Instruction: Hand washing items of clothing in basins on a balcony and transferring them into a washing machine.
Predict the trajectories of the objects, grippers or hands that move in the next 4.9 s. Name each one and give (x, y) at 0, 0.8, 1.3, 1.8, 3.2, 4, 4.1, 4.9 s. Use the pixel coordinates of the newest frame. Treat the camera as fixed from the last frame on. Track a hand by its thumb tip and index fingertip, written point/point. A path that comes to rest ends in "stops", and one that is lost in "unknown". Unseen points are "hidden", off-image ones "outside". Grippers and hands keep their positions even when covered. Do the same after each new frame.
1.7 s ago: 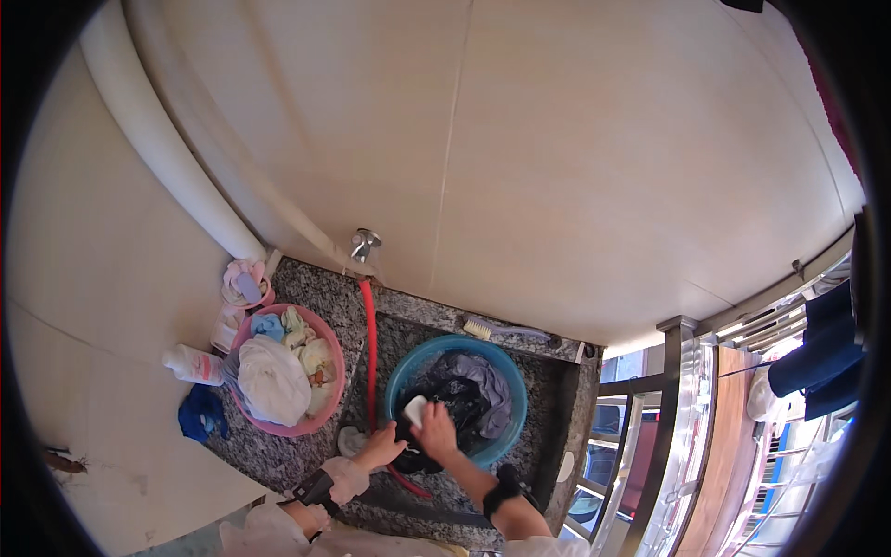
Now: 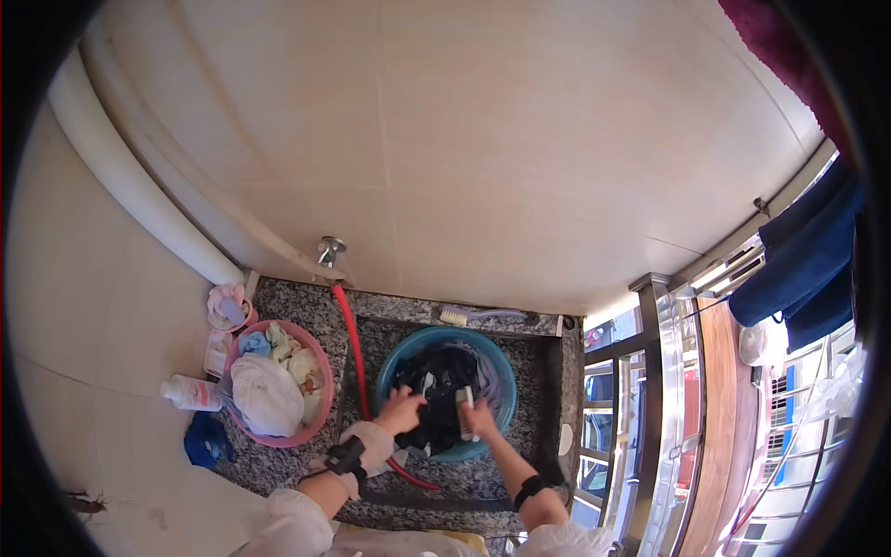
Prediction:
white scrub brush: (466, 414) (451, 393) (430, 412) (462, 422) (484, 422) (461, 400) (467, 408) (504, 467)
wet black garment: (436, 394) (423, 411) (428, 399) (441, 367) (436, 401) (431, 401) (434, 398) (430, 416)
left hand: (426, 416)/(428, 404) (407, 447)/(402, 436) (408, 426)/(402, 419) (434, 343)/(431, 340) (434, 420)/(429, 402) (431, 436)/(426, 423) (429, 440)/(425, 425) (385, 471)/(398, 453)
right hand: (469, 403)/(486, 400) (436, 404)/(455, 385) (423, 417)/(444, 405) (452, 393)/(438, 398) (482, 388)/(477, 382) (446, 402)/(464, 393) (449, 406)/(464, 399) (499, 455)/(527, 449)

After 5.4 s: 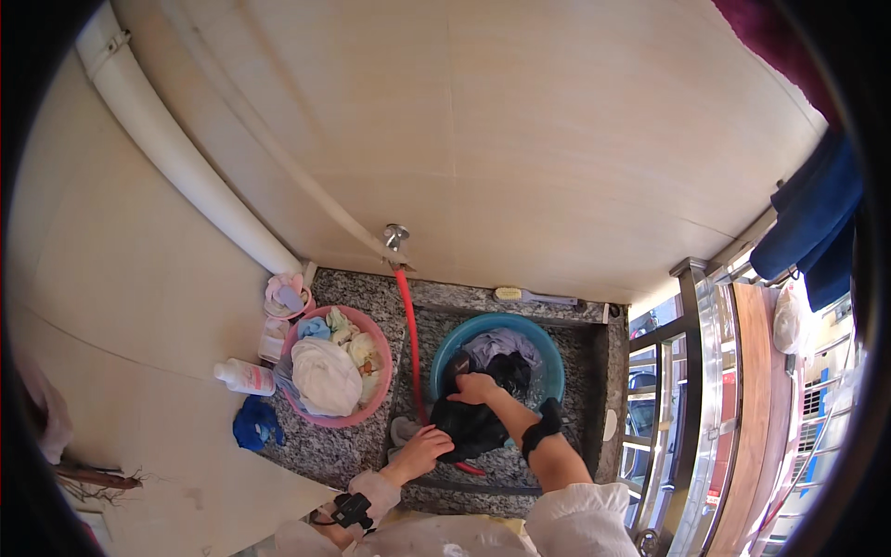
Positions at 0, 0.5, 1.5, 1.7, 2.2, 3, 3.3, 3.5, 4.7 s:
wet black garment: (471, 415) (472, 403) (481, 402) (461, 398) (460, 396) (466, 404) (460, 418) (482, 395) (475, 420)
left hand: (433, 457)/(451, 448) (429, 451)/(441, 444) (407, 445)/(421, 437) (399, 446)/(412, 436) (395, 442)/(408, 432) (406, 445)/(421, 438) (407, 445)/(424, 435) (421, 436)/(435, 420) (422, 461)/(439, 459)
right hand: (450, 399)/(462, 384) (483, 372)/(490, 379) (462, 362)/(459, 333) (489, 357)/(494, 343) (498, 361)/(497, 358) (502, 387)/(503, 371) (435, 412)/(445, 394) (518, 367)/(530, 370) (476, 406)/(480, 398)

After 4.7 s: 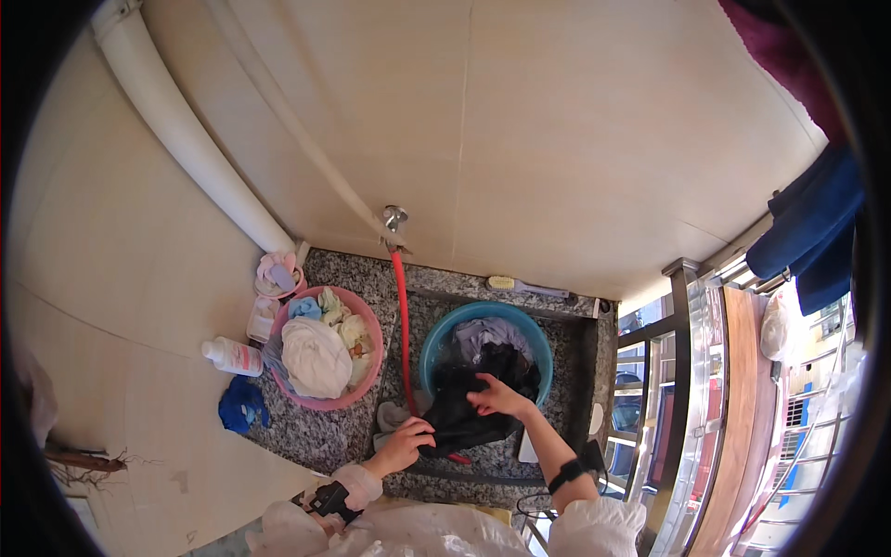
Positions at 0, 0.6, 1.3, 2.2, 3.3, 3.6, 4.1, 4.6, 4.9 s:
wet black garment: (471, 408) (472, 397) (490, 358) (481, 359) (344, 304) (338, 316) (349, 327) (339, 325) (349, 326)
left hand: (415, 446)/(433, 444) (410, 440)/(429, 435) (444, 397)/(431, 367) (449, 346)/(466, 339) (304, 298)/(304, 285) (307, 315)/(300, 297) (318, 309)/(318, 292) (326, 314)/(321, 296) (310, 327)/(307, 311)
right hand: (472, 393)/(476, 386) (500, 356)/(505, 352) (496, 374)/(506, 370) (524, 371)/(491, 365) (380, 321)/(361, 313) (371, 323)/(350, 330) (384, 308)/(394, 289) (351, 323)/(369, 313) (363, 329)/(378, 312)

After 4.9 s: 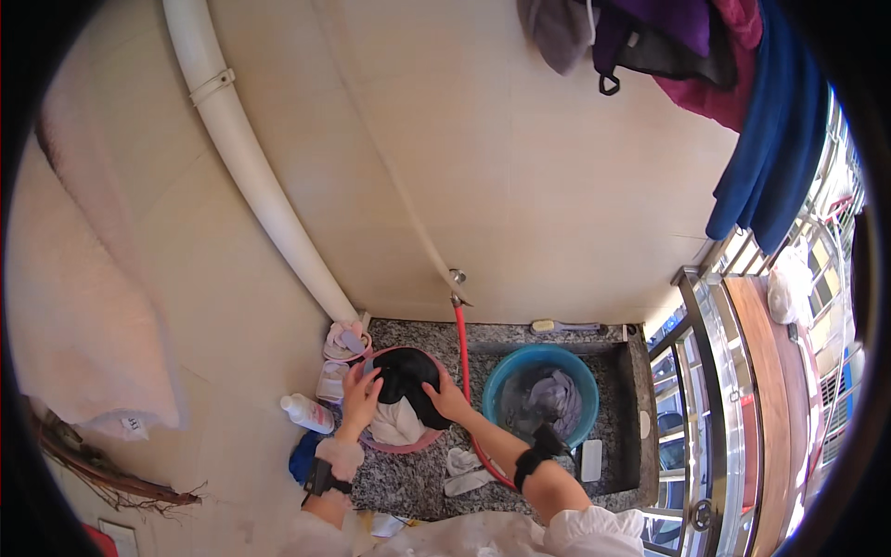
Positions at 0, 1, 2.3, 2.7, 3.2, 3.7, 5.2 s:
wet black garment: (409, 380) (424, 418) (543, 523) outside hidden hidden hidden
pink plastic basin: (400, 401) (409, 426) (510, 496) outside hidden hidden hidden
left hand: (374, 384)/(369, 371) (367, 435)/(370, 429) (460, 462)/(474, 454) outside unknown
right hand: (423, 381)/(433, 366) (429, 409)/(441, 390) (566, 526)/(583, 517) outside unknown

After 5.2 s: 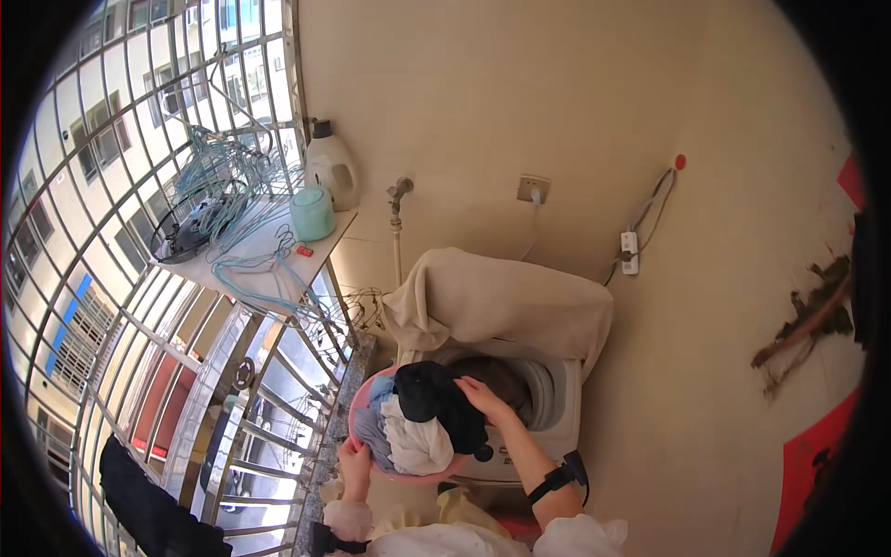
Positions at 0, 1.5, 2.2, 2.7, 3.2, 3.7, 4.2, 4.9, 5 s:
wet black garment: (440, 401) (493, 388) (493, 388) (493, 388) (493, 388) hidden hidden hidden hidden
pink plastic basin: (411, 425) (404, 409) (409, 407) (410, 406) (417, 402) (420, 400) (434, 387) (414, 384) (412, 385)
white garment: (415, 439) (424, 407) (470, 381) hidden hidden hidden hidden hidden hidden
bundle of blue, grey and cream clothes: (376, 419) (376, 419) (376, 419) (404, 388) (409, 392) (444, 381) (483, 349) (490, 385) (489, 391)
left hand: (365, 443)/(368, 436) (355, 416)/(358, 412) (357, 412)/(361, 412) (362, 412)/(365, 413) (370, 415)/(372, 414) (375, 411)/(379, 410) (389, 393)/(393, 393) (377, 383)/(379, 384) (373, 384)/(375, 385)
right hand: (454, 381)/(449, 382) (431, 397)/(428, 370) (492, 373)/(487, 370) (391, 427)/(399, 375) (385, 423)/(391, 381) (474, 370)/(469, 355) (526, 334)/(518, 318) (503, 397)/(516, 376) (496, 413)/(508, 390)

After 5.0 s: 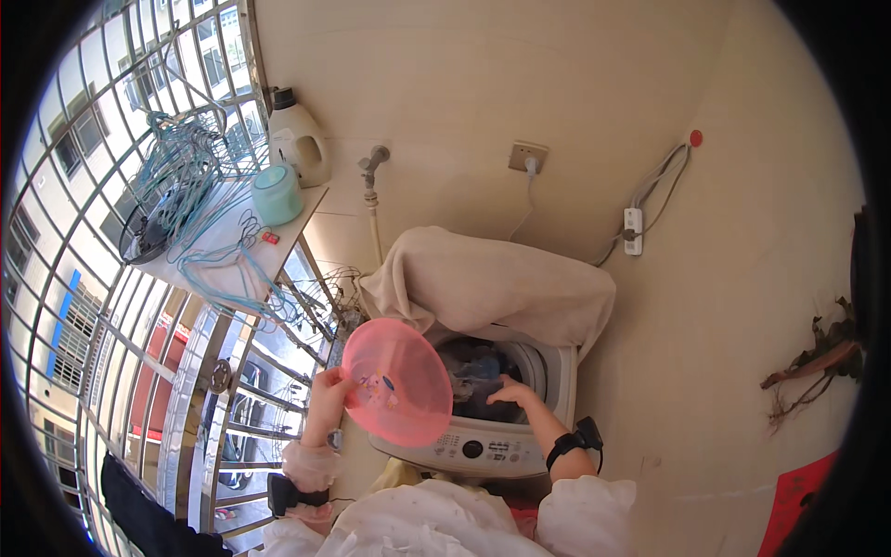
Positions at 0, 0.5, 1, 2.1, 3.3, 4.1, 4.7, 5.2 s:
pink plastic basin: (397, 382) (405, 384) (391, 394) (395, 393) (334, 410) (297, 469) (286, 489) (281, 493)
black cloth garment: (150, 518) (150, 518) (150, 518) (150, 518) (150, 518) (150, 518) (157, 547) hidden
left hand: (355, 383)/(357, 383) (347, 390)/(351, 392) (331, 408)/(334, 406) (335, 405)/(336, 400) (279, 452)/(281, 458) (269, 500)/(268, 496) (267, 518)/(264, 518) (252, 522)/(250, 524)
right hand: (491, 399)/(504, 372) (542, 345)/(538, 343) (635, 220)/(641, 214) (628, 245)/(635, 230) (517, 455)/(528, 441) (258, 403)/(258, 392) (176, 545)/(145, 521) (108, 406)/(94, 378)

